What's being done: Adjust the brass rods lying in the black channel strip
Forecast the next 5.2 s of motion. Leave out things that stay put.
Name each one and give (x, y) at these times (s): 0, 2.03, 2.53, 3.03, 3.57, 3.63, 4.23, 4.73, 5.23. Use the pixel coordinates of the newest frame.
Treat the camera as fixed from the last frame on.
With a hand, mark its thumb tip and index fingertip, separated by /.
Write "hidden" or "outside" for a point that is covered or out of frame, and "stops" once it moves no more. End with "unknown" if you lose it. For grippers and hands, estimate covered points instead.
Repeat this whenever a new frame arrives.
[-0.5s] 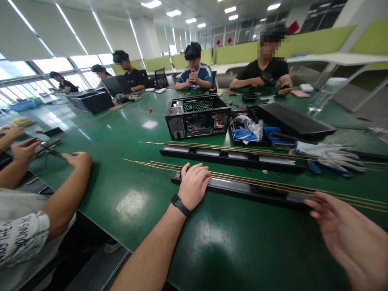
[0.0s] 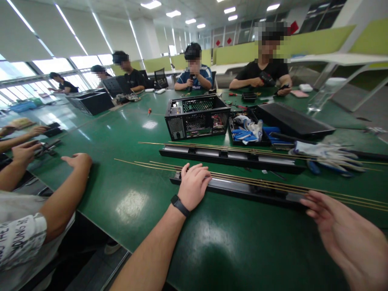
long thin brass rod: (233, 180) hidden hidden (225, 178) (230, 180) (233, 181) (246, 182) (252, 184) (255, 184)

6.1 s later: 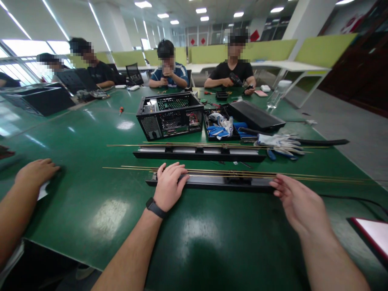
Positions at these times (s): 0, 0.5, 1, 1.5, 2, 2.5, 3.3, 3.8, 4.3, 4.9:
right hand: (281, 176)/(281, 176) (285, 175)/(284, 176) (289, 176)/(289, 177) (285, 175)/(285, 176) (277, 178)/(276, 176) (269, 178)/(268, 175) stops

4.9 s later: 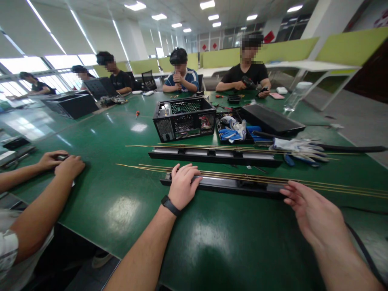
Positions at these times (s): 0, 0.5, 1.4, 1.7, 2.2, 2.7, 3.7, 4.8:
long thin brass rod: (238, 179) (230, 178) (222, 177) (220, 177) (217, 177) (217, 177) (215, 177) (213, 177)

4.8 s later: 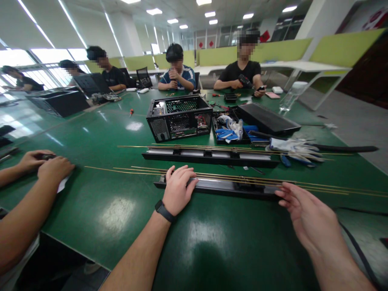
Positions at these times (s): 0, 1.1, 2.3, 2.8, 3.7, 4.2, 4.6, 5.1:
long thin brass rod: (209, 179) (203, 177) (204, 178) (201, 178) (195, 178) (201, 179) (206, 180) (214, 180)

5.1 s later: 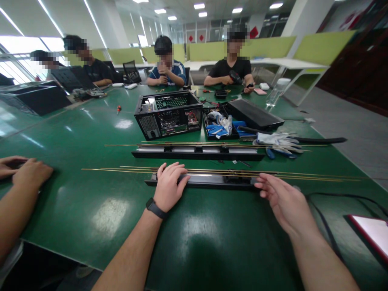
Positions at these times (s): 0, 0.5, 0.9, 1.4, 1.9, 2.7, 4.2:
long thin brass rod: (205, 175) (219, 175) (223, 175) (221, 176) (221, 175) (222, 175) (225, 175)
right hand: (269, 175)/(265, 175) (274, 175)/(272, 174) (275, 174)/(274, 175) (274, 175)/(272, 175) (274, 175)/(273, 176) (277, 175)/(279, 175) (282, 175)/(283, 175)

